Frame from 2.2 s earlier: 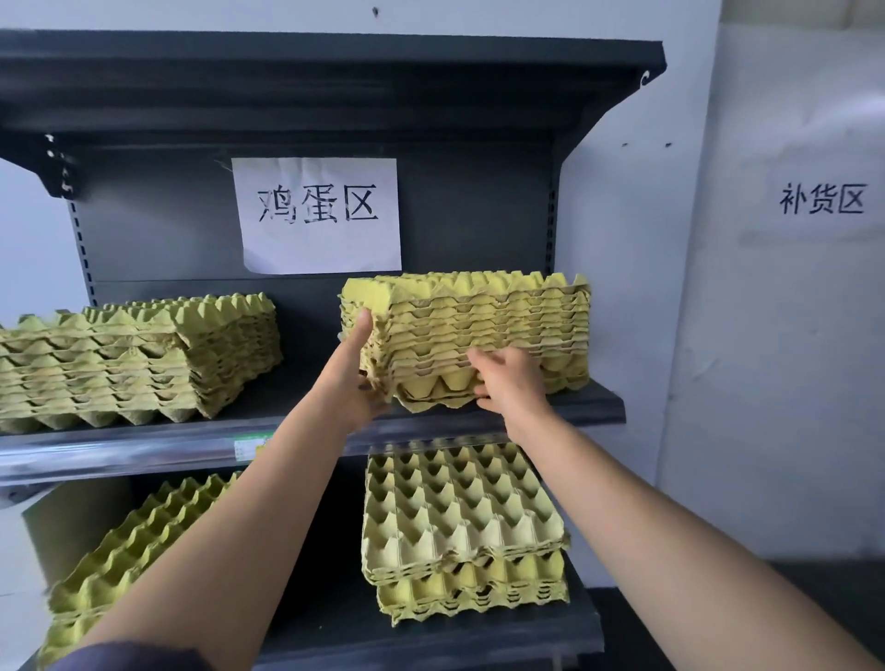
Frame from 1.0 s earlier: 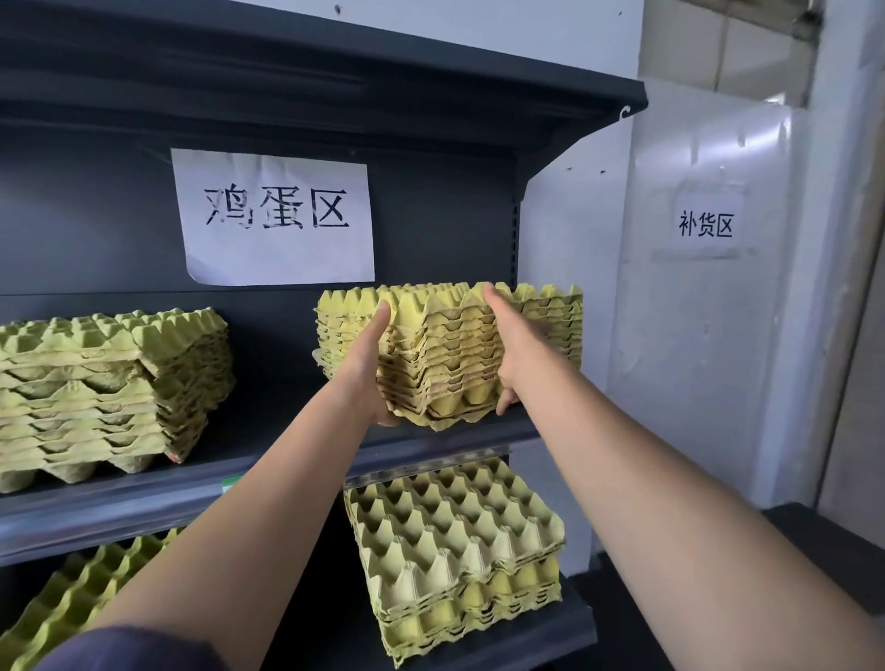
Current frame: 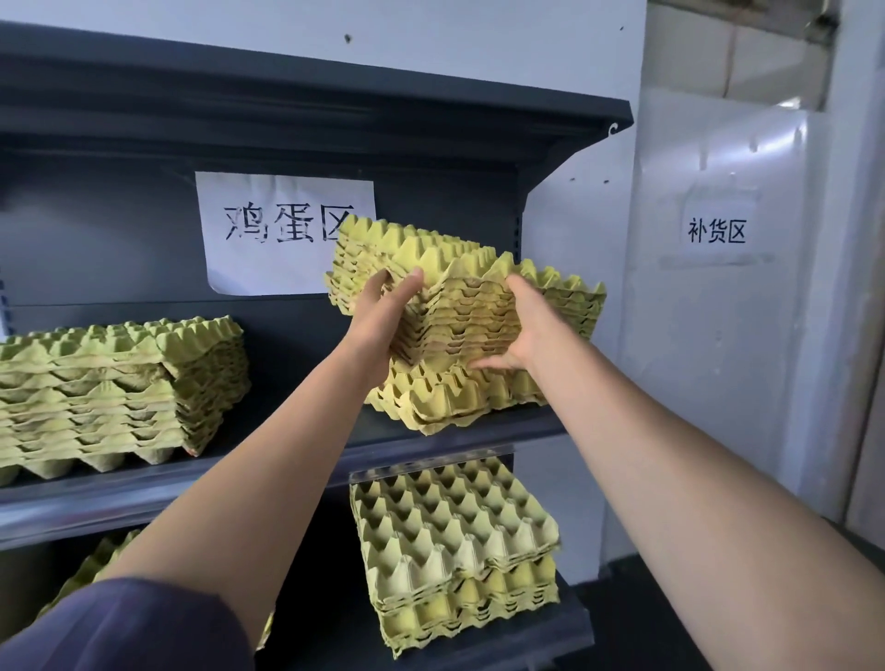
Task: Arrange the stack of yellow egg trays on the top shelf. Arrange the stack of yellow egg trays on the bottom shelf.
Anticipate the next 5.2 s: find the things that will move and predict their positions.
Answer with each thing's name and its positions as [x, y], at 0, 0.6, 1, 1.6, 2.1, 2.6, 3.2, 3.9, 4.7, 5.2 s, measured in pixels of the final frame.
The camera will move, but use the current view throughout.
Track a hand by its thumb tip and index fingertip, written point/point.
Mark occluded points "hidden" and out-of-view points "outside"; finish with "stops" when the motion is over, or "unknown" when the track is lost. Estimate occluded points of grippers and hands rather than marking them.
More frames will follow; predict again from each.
tall stack of yellow egg trays: [463, 293] [506, 308] [541, 296] [538, 308] [497, 305] [472, 334] [464, 349] [459, 349] stops
single yellow egg tray: [449, 396] [433, 394] [430, 388] [467, 386] [456, 404] [456, 404] [456, 404] [456, 404] hidden hidden
left hand: [418, 273]/[385, 272] [424, 420]/[421, 410] [524, 390]/[501, 380] [476, 393]/[451, 371] [443, 330]/[400, 297] [387, 341]/[363, 315] [412, 370]/[357, 327] [459, 373]/[456, 311] [486, 439]/[484, 433] [454, 571]/[451, 556]
right hand: [489, 278]/[519, 308] [530, 288]/[565, 315] [564, 269]/[584, 296] [557, 281]/[584, 308] [489, 277]/[559, 312] [445, 305]/[493, 331] [512, 345]/[519, 330] [487, 358]/[497, 321] [515, 421]/[509, 410] [488, 532]/[479, 535]

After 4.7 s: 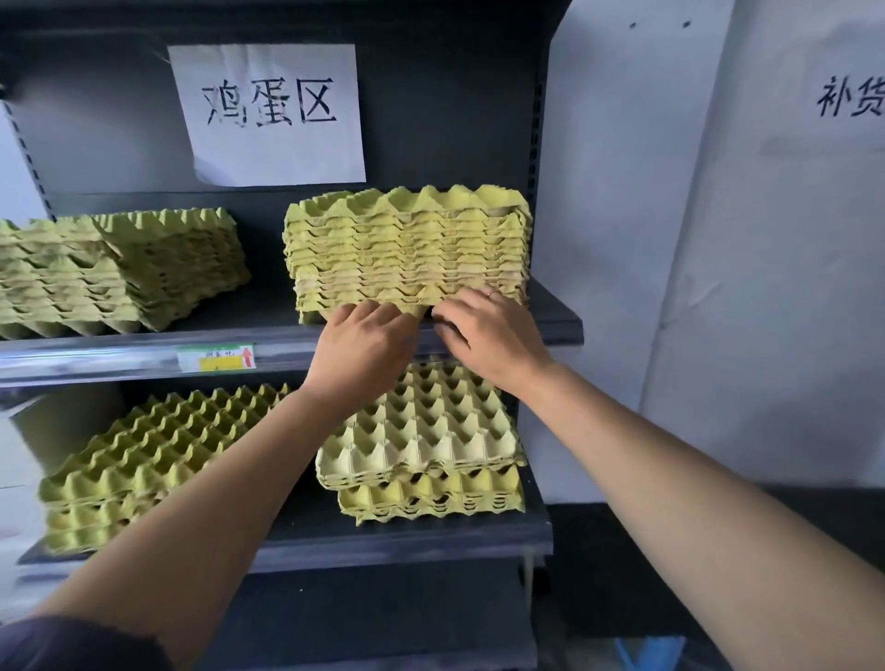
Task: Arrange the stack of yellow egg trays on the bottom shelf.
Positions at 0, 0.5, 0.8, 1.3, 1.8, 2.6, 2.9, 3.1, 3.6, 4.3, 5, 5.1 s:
stack of pale yellow egg trays: [422, 436] [422, 436] [409, 423] [411, 422] [429, 412] [425, 416] [425, 414] [430, 418] [417, 416] [423, 422] stops
left hand: [403, 341]/[402, 334] [378, 464]/[382, 450] [361, 476]/[369, 430] [337, 506]/[356, 459] [397, 470]/[411, 441] [323, 467]/[349, 423] [330, 449]/[353, 395] [367, 450]/[379, 410] [372, 461]/[393, 441] [399, 465]/[422, 431] [373, 475]/[387, 453] [374, 490]/[384, 465]
right hand: [441, 325]/[439, 313] [416, 434]/[413, 436] [413, 456]/[405, 429] [435, 457]/[416, 429] [464, 456]/[453, 416] [390, 433]/[420, 446] [454, 439]/[465, 441] [477, 440]/[490, 441] [489, 395]/[509, 391] [473, 428]/[508, 400] [504, 436]/[510, 434] [500, 436]/[508, 436]

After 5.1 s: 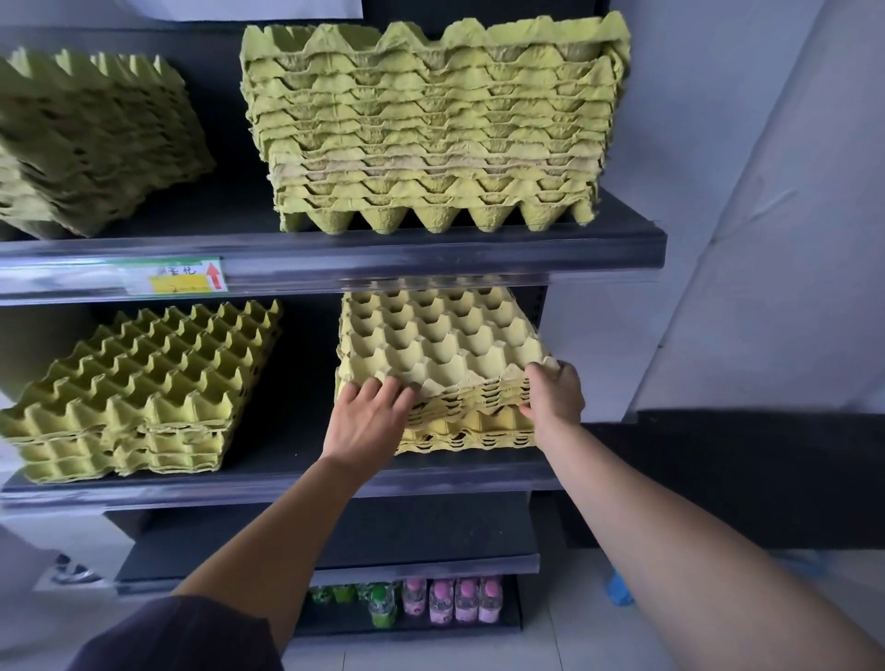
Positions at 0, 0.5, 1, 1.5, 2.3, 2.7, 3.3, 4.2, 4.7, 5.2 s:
stack of pale yellow egg trays: [442, 353] [434, 365] [424, 366] [407, 370] [429, 360] [431, 372] [434, 374] [432, 376] [435, 375] [440, 365]
left hand: [385, 429]/[396, 403] [376, 422]/[377, 389] [320, 423]/[331, 390] [343, 408]/[374, 356] [406, 410]/[413, 371] [446, 414]/[445, 370] [448, 419]/[453, 382] [346, 412]/[327, 389] [355, 399]/[360, 427] [362, 346]/[360, 375]
right hand: [532, 372]/[541, 371] [437, 388]/[447, 431] [366, 393]/[392, 413] [418, 410]/[427, 412] [514, 374]/[514, 387] [517, 383]/[530, 366] [533, 387]/[538, 369] [440, 433]/[443, 400] [431, 428]/[445, 446] [442, 398]/[446, 412]

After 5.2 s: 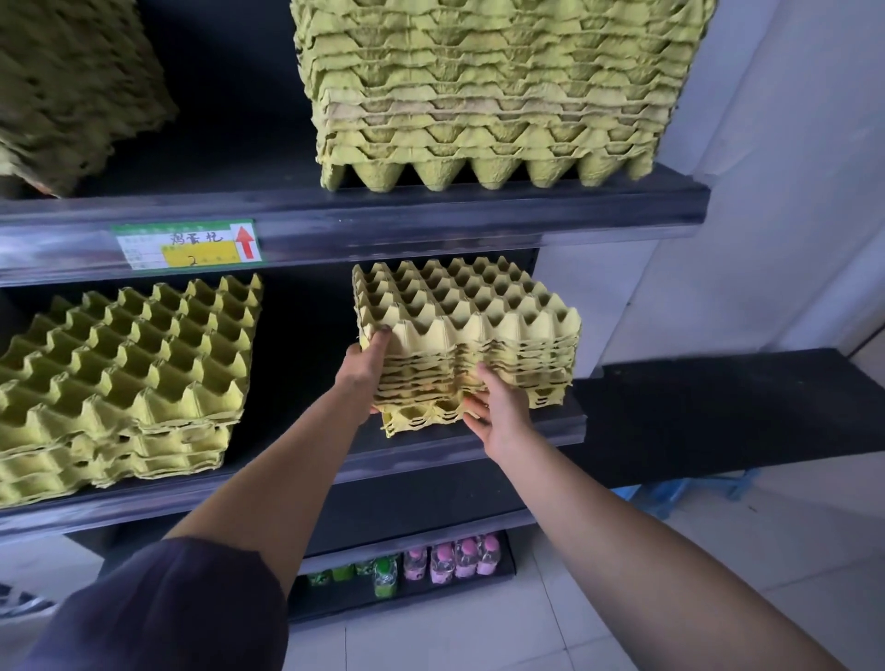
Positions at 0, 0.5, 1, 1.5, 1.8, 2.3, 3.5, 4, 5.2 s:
stack of pale yellow egg trays: [466, 332] [470, 341] [479, 332] [483, 347] [484, 343] [469, 340] [460, 336] [453, 342] [487, 342]
left hand: [386, 317]/[375, 349] [407, 351]/[386, 357] [385, 332]/[382, 339] [404, 398]/[406, 331] [433, 395]/[446, 354] [478, 378]/[479, 345] [459, 394]/[460, 366] [459, 385]/[476, 349] [187, 441]/[202, 410]
right hand: [472, 365]/[473, 380] [434, 345]/[466, 380] [465, 336]/[481, 364] [526, 365]/[560, 350] [542, 370]/[560, 353] [552, 337]/[552, 336] [562, 327]/[568, 332] [545, 356]/[544, 336] [252, 409]/[248, 398]

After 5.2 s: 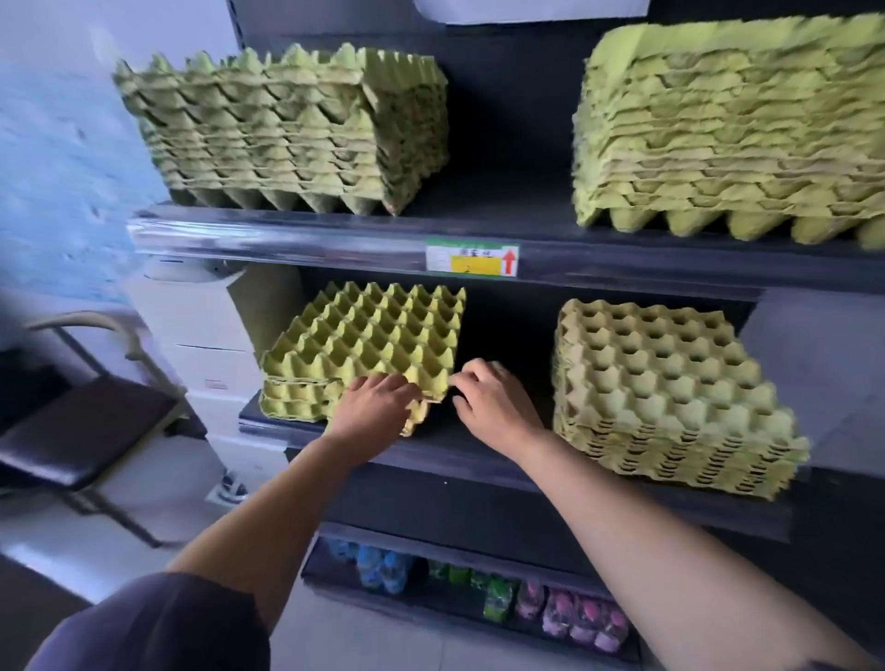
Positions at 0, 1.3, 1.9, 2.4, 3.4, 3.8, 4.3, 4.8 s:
short stack of bright yellow egg trays: [366, 353] [360, 351] [359, 353] [358, 353] [377, 353] [374, 348] [356, 343] [346, 354]
left hand: [409, 406]/[422, 385] [293, 386]/[314, 347] [293, 378]/[308, 346] [267, 360]/[274, 375] [302, 355]/[297, 355] [292, 350]/[293, 365] [256, 323]/[274, 345] [265, 373]/[272, 355]
right hand: [460, 395]/[456, 386] [359, 397]/[362, 351] [360, 391]/[362, 346] [333, 387]/[342, 396] [334, 348]/[348, 374] [331, 349]/[362, 376] [302, 331]/[341, 377] [296, 379]/[314, 395]

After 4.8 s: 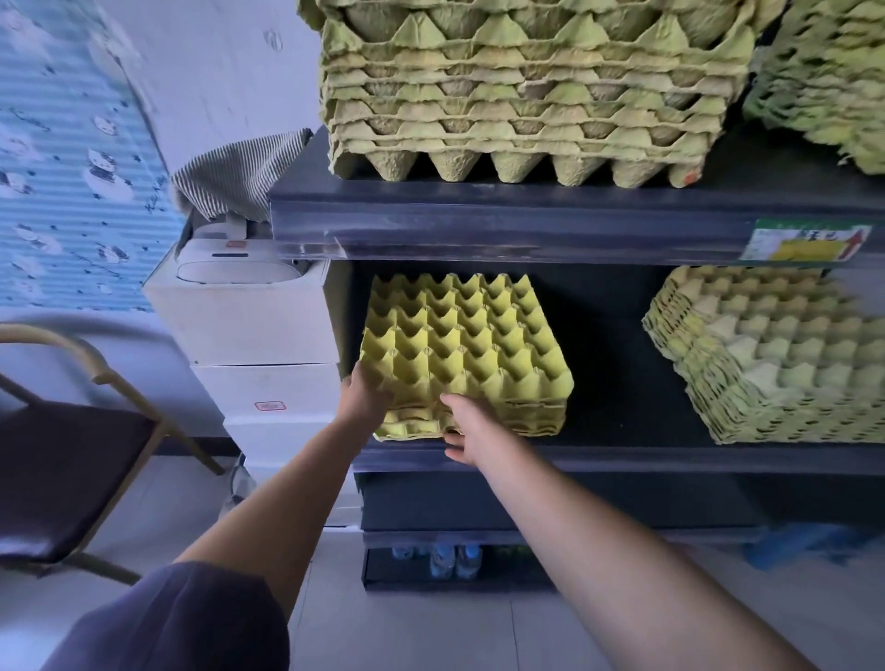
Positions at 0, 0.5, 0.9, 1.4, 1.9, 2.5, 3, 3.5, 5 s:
tall stack of yellow egg trays: [826, 76] [826, 76] [826, 76] [826, 76] [826, 76] [826, 76] [826, 76] [826, 76] outside
short stack of bright yellow egg trays: [463, 353] [464, 354] [466, 359] [465, 359] [504, 372] stops
left hand: [391, 392]/[381, 366] [447, 412]/[461, 366] [451, 408]/[465, 368] [464, 399]/[470, 362] [530, 318]/[534, 298] [684, 175]/[745, 89] [671, 55]/outside [670, 53]/outside outside
right hand: [440, 395]/[450, 409] [531, 393]/[531, 369] [531, 401]/[530, 381] [533, 400]/[527, 372] [567, 327]/[565, 318] [761, 205]/[748, 176] [724, 56]/outside [735, 44]/outside outside

